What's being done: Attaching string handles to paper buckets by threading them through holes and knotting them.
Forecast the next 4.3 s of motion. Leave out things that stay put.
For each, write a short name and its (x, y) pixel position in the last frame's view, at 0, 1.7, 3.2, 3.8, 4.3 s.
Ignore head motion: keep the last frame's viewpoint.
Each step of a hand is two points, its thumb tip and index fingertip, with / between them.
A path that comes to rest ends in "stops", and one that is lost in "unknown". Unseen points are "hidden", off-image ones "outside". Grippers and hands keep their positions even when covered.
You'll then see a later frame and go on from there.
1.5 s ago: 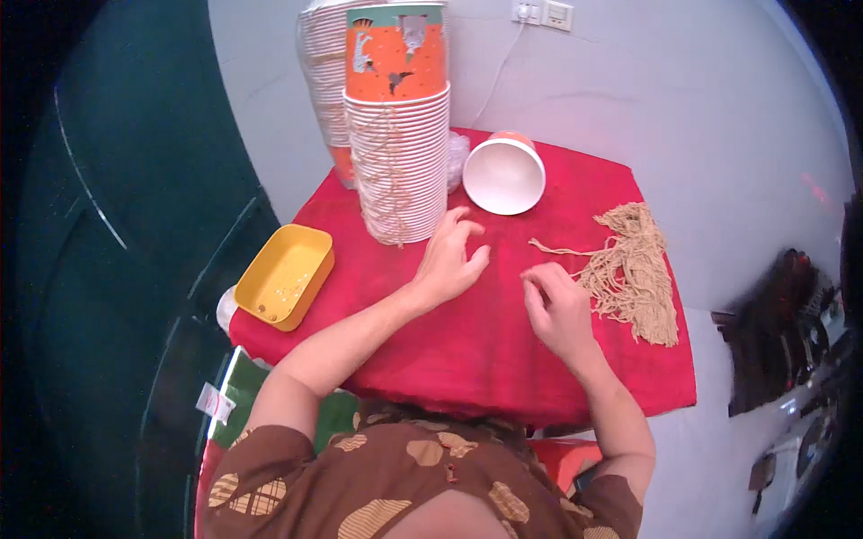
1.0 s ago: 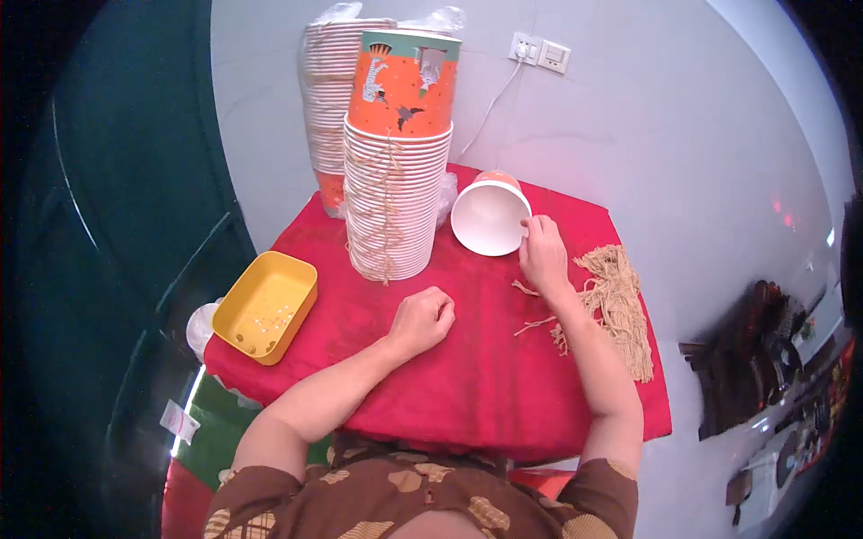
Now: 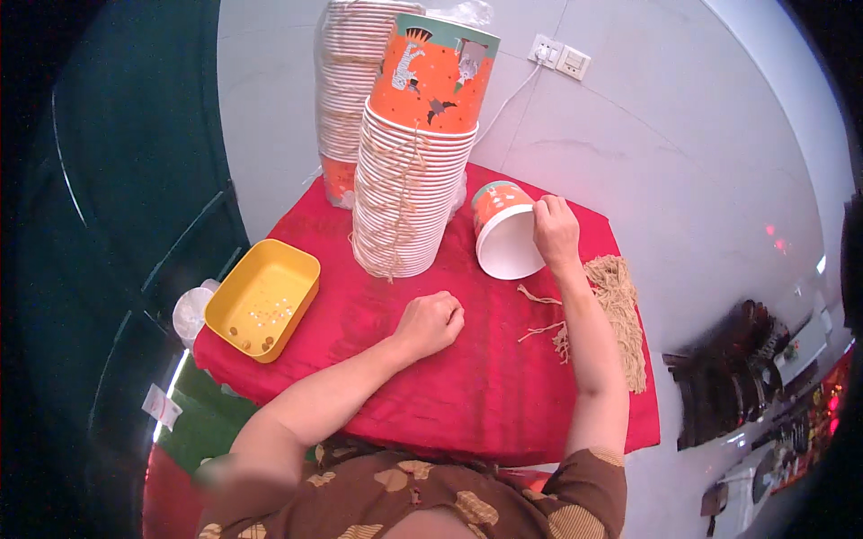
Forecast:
orange paper bucket: (510, 244) (502, 239) (500, 265) (486, 270) (500, 279)
orange paper bucket: (498, 201) (514, 194) (516, 223) stops
left hand: (459, 312)/(455, 312) (458, 313)/(460, 305) (448, 288)/(440, 290) (421, 255)/(428, 270) (438, 279)/(432, 274)
right hand: (538, 214)/(539, 209) (545, 222)/(543, 207) (544, 296)/(527, 313) (533, 311)/(545, 293) (506, 325)/(511, 319)

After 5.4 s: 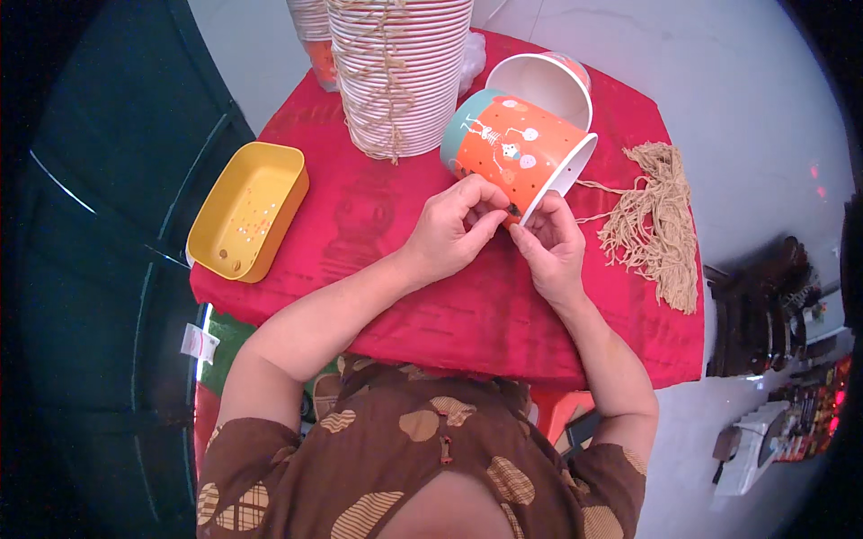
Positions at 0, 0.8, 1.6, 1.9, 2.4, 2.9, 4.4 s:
orange paper bucket: (516, 151) (526, 156) (537, 150) stops
left hand: (498, 216)/(498, 205) (497, 214)/(491, 209) (527, 334)/(515, 329) (534, 415)/(542, 426) (576, 468)/(584, 511) (291, 191)/(335, 234) (223, 194)/(208, 160)
right hand: (512, 228)/(522, 203) (498, 234)/(510, 218) (537, 211)/(548, 210) (534, 213)/(546, 211) (538, 211)/(549, 209) (548, 217)/(551, 214) (545, 209)/(549, 212)

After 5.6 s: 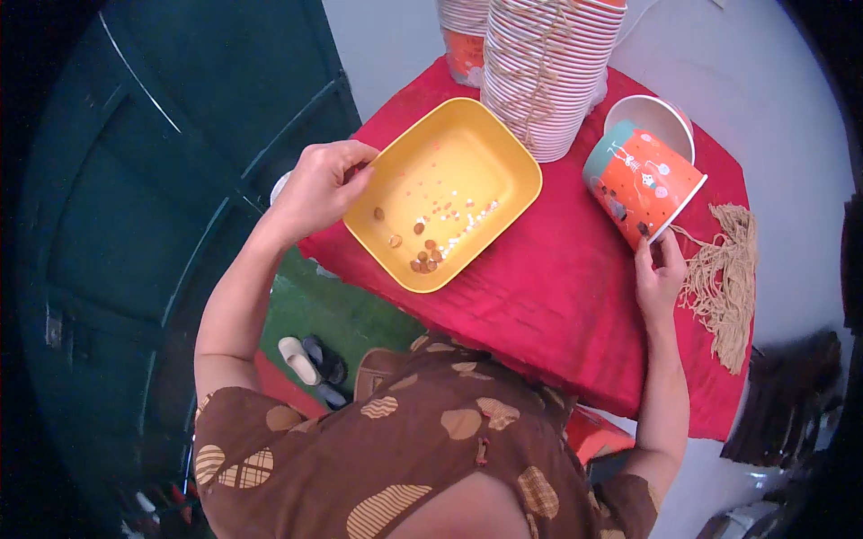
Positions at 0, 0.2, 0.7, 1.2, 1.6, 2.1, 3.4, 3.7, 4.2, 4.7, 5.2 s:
orange paper bucket: (643, 183) (642, 184) (641, 182) (643, 184) (643, 181) (642, 182) (637, 182) (643, 189) (644, 178) (631, 183) (660, 214)
yellow plastic tray: (442, 193) (451, 193) (458, 193) (459, 195) (458, 192) (458, 194) (366, 170) (378, 166) stops
left hand: (370, 169)/(377, 161) (378, 167)/(388, 160) (390, 163)/(396, 160) (385, 167)/(396, 160) (386, 164)/(396, 156) (386, 166)/(395, 158) (313, 164)/(311, 154) (472, 152)/(470, 126) (580, 184)/(573, 175) (590, 232)/(590, 230) (577, 238)/(548, 249)
right hand: (645, 238)/(646, 239) (644, 241)/(646, 241) (642, 241)/(645, 240) (643, 242)/(646, 244) (643, 239)/(646, 241) (643, 240)/(647, 243) (634, 240)/(640, 240) (636, 242)/(644, 239) (661, 236)/(669, 231) (668, 232)/(680, 226) (694, 247)/(700, 241)

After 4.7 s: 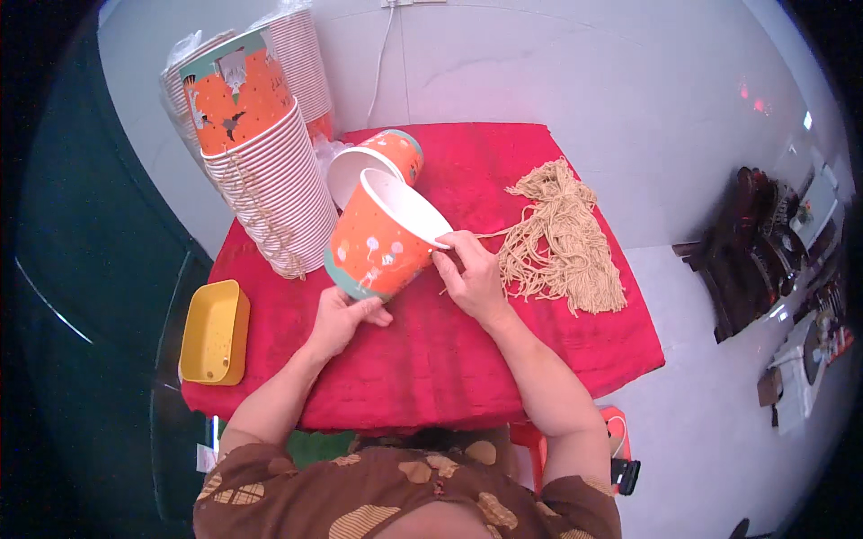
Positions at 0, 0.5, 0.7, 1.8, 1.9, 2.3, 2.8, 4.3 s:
orange paper bucket: (384, 239) (406, 252) (397, 258) (344, 303) stops
piece of tan string: hidden hidden hidden (458, 275) (456, 278) (448, 288) (439, 339) (475, 327)
left hand: (376, 298)/(381, 294) (350, 317)/(340, 336) (334, 306)/(326, 323) (341, 351)/(328, 346) (342, 350)/(328, 347) (347, 345)/(334, 343) (334, 359)/(328, 346) (310, 355)/(311, 356)
right hand: (436, 256)/(444, 243) (448, 258)/(463, 243) (434, 269)/(453, 249) (476, 288)/(474, 283) (468, 287)/(466, 281) (452, 284)/(454, 278) (444, 339)/(448, 335) (422, 342)/(428, 354)

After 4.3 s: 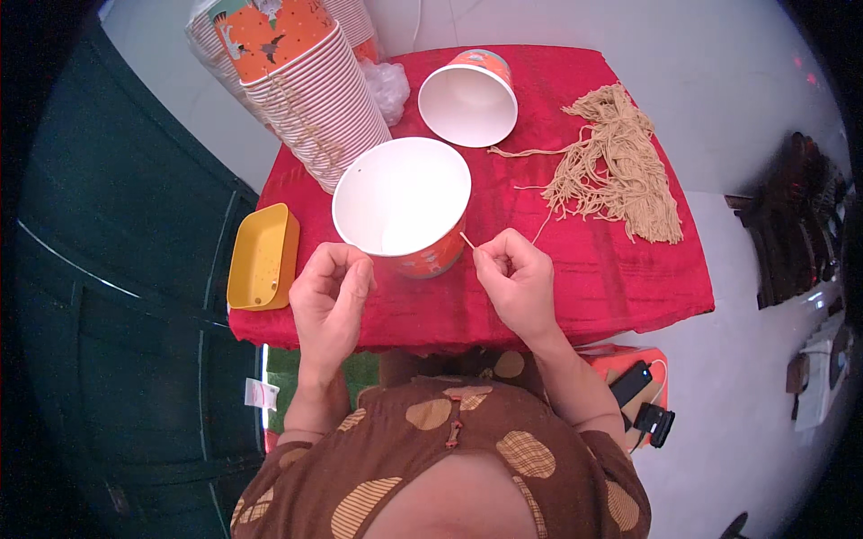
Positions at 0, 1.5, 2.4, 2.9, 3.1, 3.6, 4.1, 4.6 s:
orange paper bucket: (406, 208) (405, 199) (417, 194) (428, 177) (431, 178) (432, 178) (435, 176) (437, 174)
piece of tan string: (535, 239) (544, 224) (511, 254) (521, 246) (520, 247) (491, 214) (479, 235) (490, 251)
left hand: (363, 263)/(365, 265) (442, 234)/(445, 232) (465, 224)/(463, 222) (468, 214)/(466, 215) (474, 217)/(471, 221) (479, 219)/(476, 219) (484, 225)/(478, 219) (482, 218)/(476, 215)
right hand: (480, 253)/(485, 265) (465, 225)/(473, 243) (473, 212)/(476, 223) (478, 199)/(497, 204) (480, 200)/(497, 205) (498, 215)/(507, 220) (489, 230)/(487, 230) (493, 211)/(485, 200)

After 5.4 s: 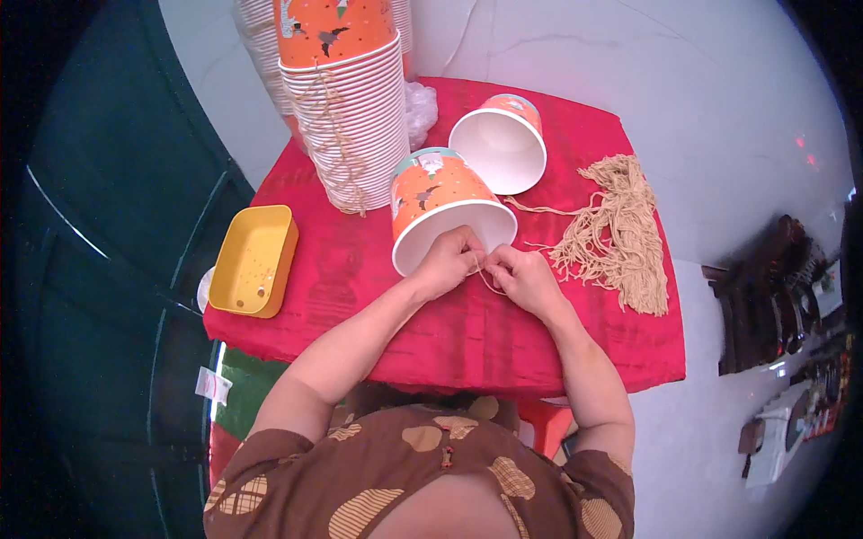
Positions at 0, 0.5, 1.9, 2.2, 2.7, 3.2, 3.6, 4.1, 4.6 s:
piece of tan string: (488, 286) (486, 292) (482, 291) (481, 290) (486, 278) (486, 275) (486, 267) (488, 279) (492, 277)
left hand: (481, 258)/(477, 258) (485, 266)/(481, 262) (482, 255)/(475, 248) (477, 257)/(472, 251) (466, 243)/(462, 243) (467, 246)/(458, 248) (481, 246)/(480, 257) (476, 258)/(474, 255) (478, 260)/(476, 257)

